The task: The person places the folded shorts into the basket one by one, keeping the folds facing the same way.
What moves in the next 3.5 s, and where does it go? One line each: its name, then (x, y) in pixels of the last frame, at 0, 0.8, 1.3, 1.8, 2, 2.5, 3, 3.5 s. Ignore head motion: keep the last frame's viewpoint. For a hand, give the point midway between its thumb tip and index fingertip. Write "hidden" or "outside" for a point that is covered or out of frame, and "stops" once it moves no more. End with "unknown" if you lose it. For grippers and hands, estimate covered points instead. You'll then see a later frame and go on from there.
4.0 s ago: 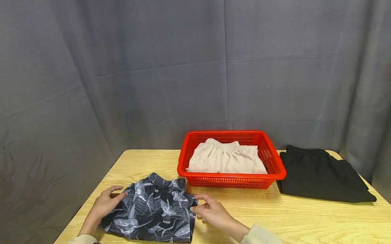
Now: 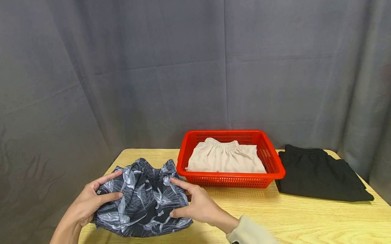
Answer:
dark gray patterned shorts: (145, 199) (158, 184) (177, 171) (193, 166) (195, 166) (197, 164) (199, 163) (198, 161)
left hand: (129, 178) (140, 167) (155, 156) (170, 152) stops
right hand: (172, 191) (187, 176) (204, 163) (220, 156) stops

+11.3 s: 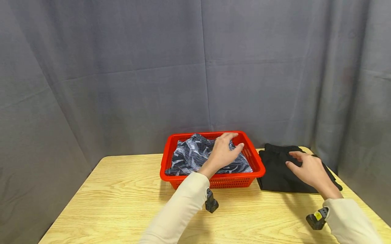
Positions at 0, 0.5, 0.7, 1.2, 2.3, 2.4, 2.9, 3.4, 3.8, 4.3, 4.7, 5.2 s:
black shorts: (292, 169) (292, 169) (292, 169) (292, 169) (292, 169) (292, 169) (296, 169) (296, 168) (296, 168) (297, 171) (299, 175) (300, 178)
left hand: (239, 138) (248, 147) (251, 150) (257, 153) (261, 162) stops
right hand: (282, 156) (281, 166) (282, 168) (281, 171) (277, 178) (278, 178) (278, 179) (279, 178) (279, 179) (280, 182) (280, 187) (281, 193)

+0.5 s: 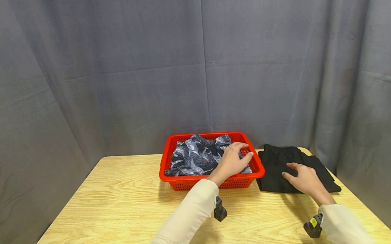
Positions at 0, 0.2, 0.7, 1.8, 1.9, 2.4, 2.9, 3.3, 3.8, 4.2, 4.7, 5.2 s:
black shorts: (294, 169) (294, 169) (294, 169) (294, 169) (294, 169) (295, 169) (295, 169) (295, 169) (296, 171) (298, 175) (299, 179) (299, 184)
left hand: (248, 148) (251, 150) (257, 154) (260, 162) stops
right hand: (280, 167) (281, 169) (280, 172) (277, 179) (277, 179) (277, 179) (278, 179) (278, 179) (279, 183) (280, 188) (281, 194) (282, 200)

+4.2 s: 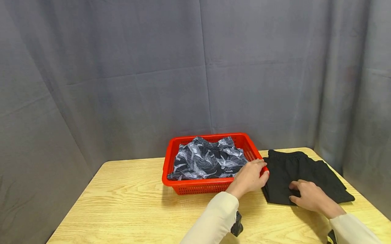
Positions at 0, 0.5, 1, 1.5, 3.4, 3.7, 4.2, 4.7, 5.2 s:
black shorts: (304, 177) (305, 181) (305, 186) (306, 195) hidden (314, 217) stops
left hand: (264, 164) (264, 165) (264, 164) (264, 165) (265, 165) (265, 165) (264, 162) (263, 165) (261, 177)
right hand: (285, 189) (286, 196) (288, 202) (291, 213) unknown

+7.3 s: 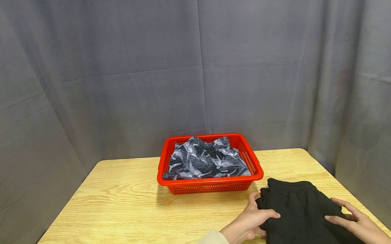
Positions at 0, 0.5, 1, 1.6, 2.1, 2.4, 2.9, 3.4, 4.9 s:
black shorts: (306, 216) (306, 218) (306, 219) (310, 215) (313, 208) (309, 202) (295, 190) (279, 183) hidden
left hand: (266, 200) (274, 204) (275, 210) (280, 206) (280, 198) (277, 189) (261, 177) (248, 171) unknown
right hand: (321, 200) (316, 206) (317, 210) (321, 201) (326, 193) (328, 188) (310, 176) (297, 170) unknown

